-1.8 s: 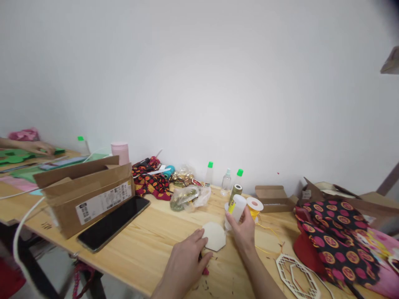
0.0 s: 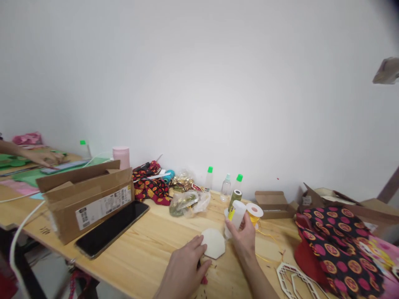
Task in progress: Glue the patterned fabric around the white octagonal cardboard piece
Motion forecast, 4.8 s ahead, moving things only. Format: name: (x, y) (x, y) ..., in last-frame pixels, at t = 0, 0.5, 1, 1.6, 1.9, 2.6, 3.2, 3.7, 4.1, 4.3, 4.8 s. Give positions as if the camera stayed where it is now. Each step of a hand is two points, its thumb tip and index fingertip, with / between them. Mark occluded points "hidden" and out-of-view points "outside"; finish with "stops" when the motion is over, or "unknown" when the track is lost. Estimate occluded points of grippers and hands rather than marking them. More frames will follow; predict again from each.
white glue bottle with yellow label: (236, 216) (237, 215) (236, 217) (245, 215) (247, 219) (241, 220) stops
right hand: (227, 216)/(233, 210) (227, 216)/(234, 211) (228, 216)/(234, 211) (235, 210)/(244, 204) (237, 216)/(246, 208) (230, 219)/(238, 211) (230, 220)/(238, 217) (233, 219)/(242, 211) (232, 219)/(241, 212) stops

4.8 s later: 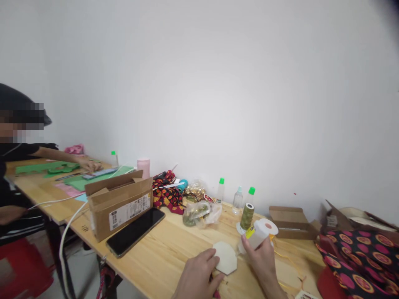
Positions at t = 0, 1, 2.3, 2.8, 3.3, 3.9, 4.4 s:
left hand: (219, 275)/(222, 266) (220, 280)/(220, 270) (221, 291)/(225, 269) stops
right hand: (243, 233)/(252, 229) (240, 234)/(249, 234) (242, 233)/(251, 228) (245, 231)/(254, 227) (251, 228)/(258, 225) (248, 228)/(256, 224) (247, 228)/(254, 224)

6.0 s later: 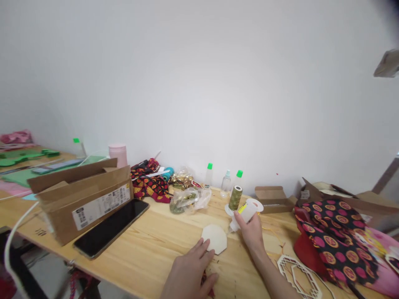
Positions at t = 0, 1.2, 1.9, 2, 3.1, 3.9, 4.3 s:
white glue bottle with yellow label: (244, 214) (238, 218) (238, 219) (237, 218) (243, 215) stops
left hand: (212, 276)/(215, 252) (212, 272)/(215, 250) (212, 273)/(216, 251) (212, 273)/(216, 250) (208, 265)/(210, 244) (211, 247)/(216, 233) (211, 246)/(213, 231)
right hand: (235, 211)/(241, 205) (231, 214)/(235, 206) (230, 216)/(233, 209) (229, 217)/(233, 209) (236, 211)/(238, 208) (236, 211)/(243, 204) (233, 213)/(240, 208)

